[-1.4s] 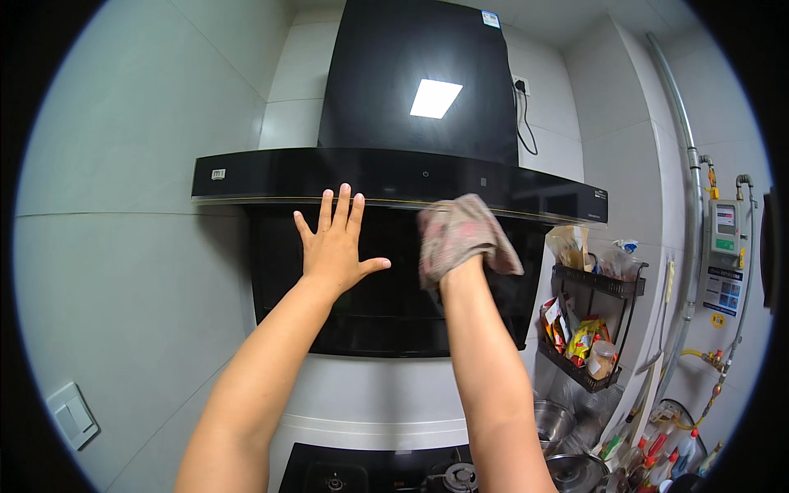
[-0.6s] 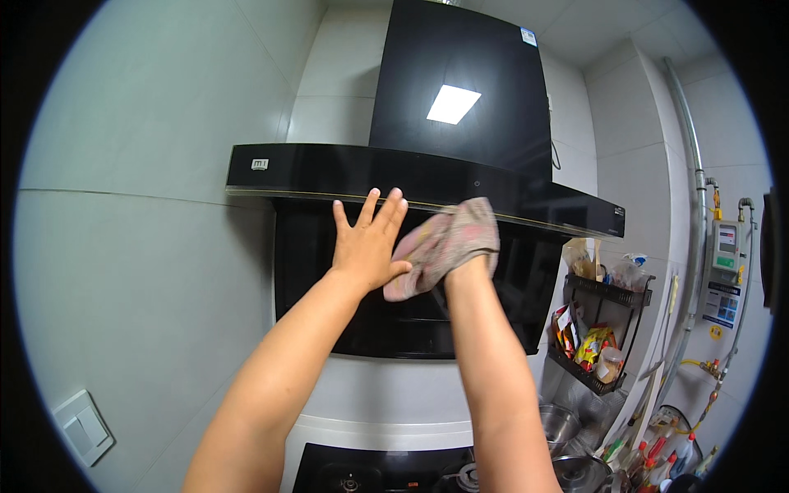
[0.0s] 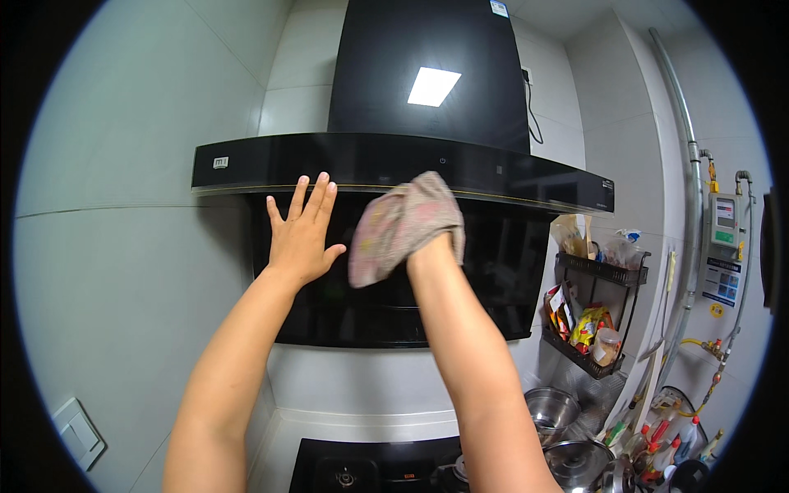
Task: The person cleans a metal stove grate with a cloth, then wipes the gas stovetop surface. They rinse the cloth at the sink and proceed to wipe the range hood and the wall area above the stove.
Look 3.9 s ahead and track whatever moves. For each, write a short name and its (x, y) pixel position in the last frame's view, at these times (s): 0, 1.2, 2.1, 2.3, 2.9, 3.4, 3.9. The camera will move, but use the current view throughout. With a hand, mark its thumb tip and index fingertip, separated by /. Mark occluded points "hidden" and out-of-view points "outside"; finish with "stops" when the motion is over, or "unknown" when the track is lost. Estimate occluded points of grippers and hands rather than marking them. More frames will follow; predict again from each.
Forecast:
gray and pink cleaning cloth: (407, 224) (544, 236) (389, 226) (343, 225) (351, 220) (417, 225) (355, 213)
left hand: (338, 247)/(332, 185) (327, 250)/(330, 186) (319, 250)/(328, 186) (293, 238)/(296, 176) (274, 236)/(281, 178) (263, 236)/(273, 180) (268, 235)/(277, 178)
right hand: (404, 234)/(409, 230) (534, 239)/(539, 227) (380, 222)/(385, 219) (360, 209)/(364, 208) (341, 210)/(347, 203) (422, 214)/(427, 210) (343, 255)/(355, 227)

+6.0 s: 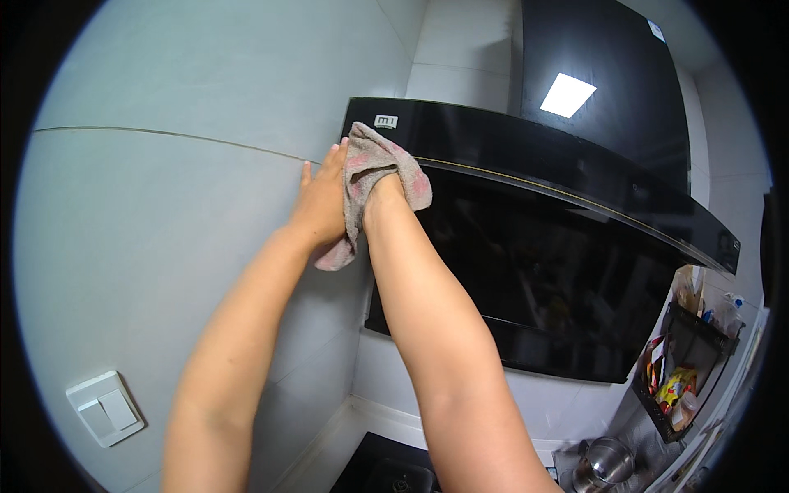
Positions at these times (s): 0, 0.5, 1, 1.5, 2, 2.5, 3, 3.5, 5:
gray and pink cleaning cloth: (372, 176) (504, 247) (410, 151) (363, 158) (445, 177) (522, 223) (572, 237) (598, 244) (697, 269)
left hand: (353, 197)/(350, 146) (340, 198)/(349, 149) (347, 219)/(345, 183) (332, 217)/(330, 208) (332, 138)/(337, 140) (348, 143)/(323, 138) (436, 155)/(374, 163) (421, 153)/(357, 161) (401, 147)/(387, 150)
right hand: (381, 137)/(356, 130) (474, 200)/(486, 201) (397, 150)/(408, 125) (350, 161)/(352, 147) (445, 182)/(445, 172) (524, 224)/(527, 220) (578, 242)/(583, 240) (607, 247)/(609, 233) (712, 260)/(713, 257)

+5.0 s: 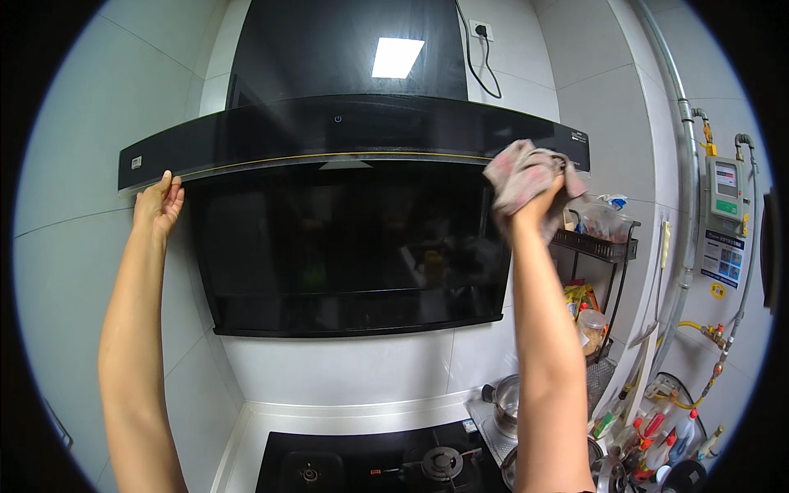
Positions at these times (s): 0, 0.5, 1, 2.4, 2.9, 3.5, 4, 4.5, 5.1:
gray and pink cleaning cloth: (530, 179) (499, 183) (509, 186) (213, 195) (225, 187) (266, 173) (281, 165) (169, 206) (212, 190)
left hand: (167, 172)/(164, 177) (166, 176)/(143, 194) (163, 176)/(154, 181) (127, 196)/(108, 191) (141, 191)/(118, 190) (140, 190)/(118, 192) (138, 189)/(119, 192) (132, 188)/(118, 194) (139, 190)/(120, 190)
right hand: (547, 164)/(553, 161) (470, 167)/(481, 162) (475, 140)/(482, 138) (187, 186)/(194, 180) (200, 169)/(209, 164) (231, 152)/(245, 144) (238, 149)/(246, 151) (170, 182)/(176, 181) (210, 185)/(217, 184)

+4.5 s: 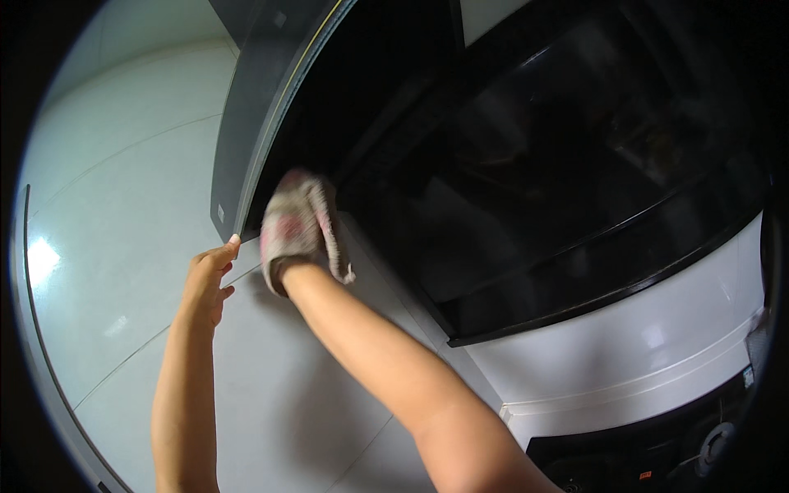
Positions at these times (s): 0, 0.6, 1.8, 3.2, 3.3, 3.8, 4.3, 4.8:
gray and pink cleaning cloth: (302, 227) (341, 175) (540, 67) (480, 107) (445, 150) (584, 94) (684, 19) hidden
left hand: (234, 237)/(235, 251) (241, 234)/(237, 245) (239, 249)/(226, 252) (302, 241)/(240, 214) (302, 240)/(239, 213) (288, 242)/(237, 220) (298, 249)/(245, 227) (320, 235)/(240, 206)
right hand: (285, 202)/(296, 196) (332, 171)/(344, 165) (490, 58)/(495, 49) (422, 109)/(428, 91) (420, 142)/(426, 120) (561, 86)/(547, 64) unknown

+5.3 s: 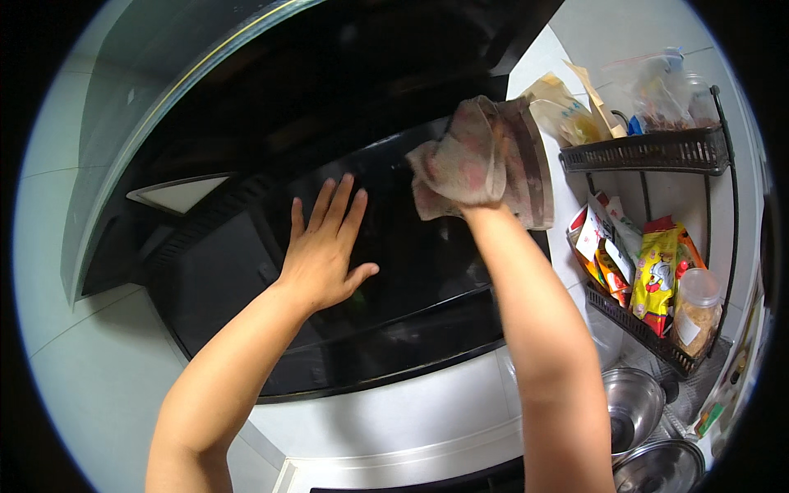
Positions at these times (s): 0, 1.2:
gray and pink cleaning cloth: (481, 160) (213, 255)
left hand: (370, 266)/(358, 192) (117, 291)/(96, 245)
right hand: (425, 162)/(449, 118) (188, 214)/(192, 196)

